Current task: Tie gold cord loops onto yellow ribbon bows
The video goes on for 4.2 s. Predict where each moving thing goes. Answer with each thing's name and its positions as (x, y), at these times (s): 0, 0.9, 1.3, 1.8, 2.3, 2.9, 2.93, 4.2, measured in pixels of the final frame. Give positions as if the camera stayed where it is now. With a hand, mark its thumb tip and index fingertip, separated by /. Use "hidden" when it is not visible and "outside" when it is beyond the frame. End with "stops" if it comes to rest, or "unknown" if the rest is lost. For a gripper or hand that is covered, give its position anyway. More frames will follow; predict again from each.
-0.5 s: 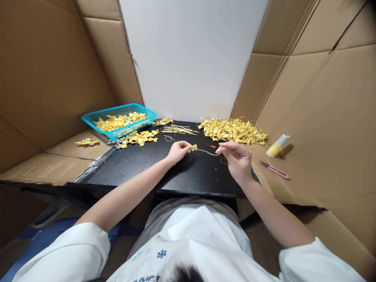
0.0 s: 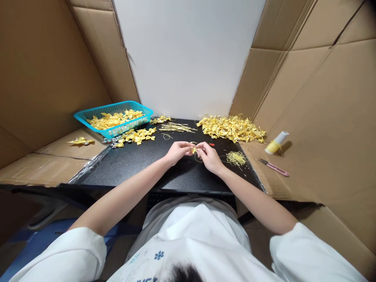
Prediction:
thin gold cord: (196, 157) (198, 155) (198, 154) (199, 143) (198, 141) (199, 154) (199, 154) (196, 141)

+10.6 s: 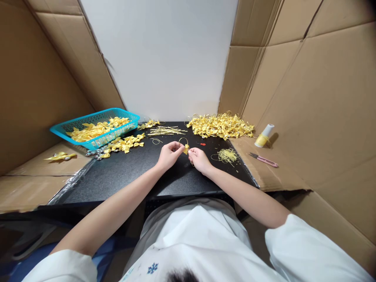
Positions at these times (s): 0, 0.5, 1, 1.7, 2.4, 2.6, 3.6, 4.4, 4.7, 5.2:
yellow ribbon bow: (186, 149) (187, 148) (188, 148) (190, 148) (188, 146) (188, 152) (189, 158) (188, 153) (188, 154) (188, 157)
thin gold cord: (183, 139) (184, 141) (183, 141) (185, 142) (184, 142) (185, 145) (188, 156) (192, 147) (194, 150) (198, 145)
left hand: (185, 147)/(183, 150) (182, 149)/(185, 149) (185, 150)/(185, 149) (186, 151)/(186, 152) (185, 150)/(185, 151) (185, 152)/(185, 153) (187, 153)/(185, 156) (184, 153)/(185, 154) (184, 154)/(185, 155) (185, 157)/(185, 158)
right hand: (186, 150)/(188, 154) (186, 150)/(187, 154) (187, 150)/(189, 154) (183, 150)/(188, 154) (189, 150)/(189, 151) (189, 149)/(187, 147) (187, 151)/(186, 153) (205, 136)/(203, 140) (205, 134)/(205, 139) (212, 122)/(217, 122)

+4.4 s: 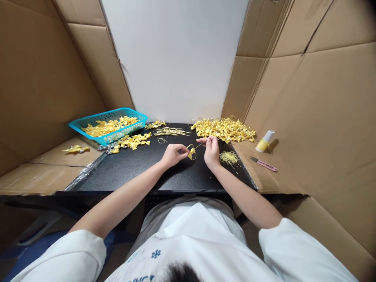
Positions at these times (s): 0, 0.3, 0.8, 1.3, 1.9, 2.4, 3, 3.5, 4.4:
yellow ribbon bow: (192, 154) (191, 154) (191, 157) (190, 156) (191, 157) (185, 146) (189, 151) (185, 150) (187, 148)
thin gold cord: (196, 147) (197, 150) (201, 146) (199, 144) (189, 141) (188, 134) (192, 143) (186, 141) (186, 140)
left hand: (187, 153)/(188, 154) (187, 154)/(188, 155) (188, 157)/(188, 158) (188, 156)/(187, 157) (191, 150)/(192, 138) (180, 124)/(185, 130) (192, 138)/(192, 142) (185, 138)/(189, 142) (186, 139)/(189, 141)
right hand: (208, 138)/(206, 142) (208, 136)/(208, 141) (215, 125)/(220, 126) (198, 122)/(197, 119) (189, 122)/(190, 122) (189, 134)/(190, 133) (191, 135)/(190, 133) (189, 139)/(184, 137) (188, 139)/(184, 135)

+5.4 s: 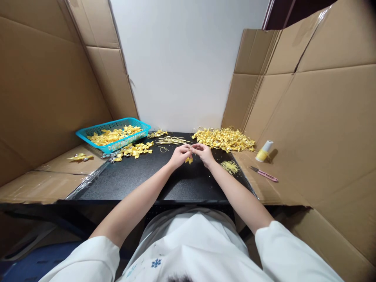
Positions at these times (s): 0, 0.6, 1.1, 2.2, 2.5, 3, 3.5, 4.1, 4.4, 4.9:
left hand: (192, 152)/(193, 158) (193, 150)/(195, 155) (195, 152)/(196, 157) (191, 152)/(194, 154) (192, 150)/(192, 152) (189, 164)/(191, 166) (193, 158)/(189, 160) (190, 160)/(187, 165) (191, 156)/(188, 158) (190, 162)/(187, 163)
right hand: (189, 150)/(191, 147) (193, 146)/(196, 144) (191, 148)/(194, 148) (191, 149)/(194, 149) (194, 147)/(196, 148) (196, 146)/(197, 147) (195, 140)/(199, 144) (195, 142)/(199, 145) (198, 142)/(200, 145) (198, 143)/(201, 145)

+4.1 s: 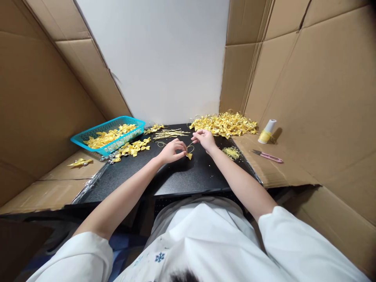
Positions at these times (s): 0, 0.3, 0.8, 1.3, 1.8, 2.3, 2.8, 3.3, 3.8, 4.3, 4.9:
left hand: (187, 152)/(185, 157) (188, 148)/(186, 150) (188, 153)/(186, 155) (189, 144)/(189, 146) (195, 146)/(192, 147) (191, 148)/(190, 148) (197, 146)/(195, 147) (192, 149)/(193, 148) (192, 151)/(191, 148) (188, 152)/(190, 148) (186, 155)/(188, 151)
right hand: (190, 132)/(195, 135) (194, 132)/(197, 134) (195, 132)/(198, 135) (193, 133)/(197, 135) (194, 133)/(197, 135) (198, 132)/(200, 134) (196, 132)/(198, 133) (196, 132)/(199, 134) (198, 133)/(200, 134) (199, 132)/(201, 134) (202, 132)/(204, 134)

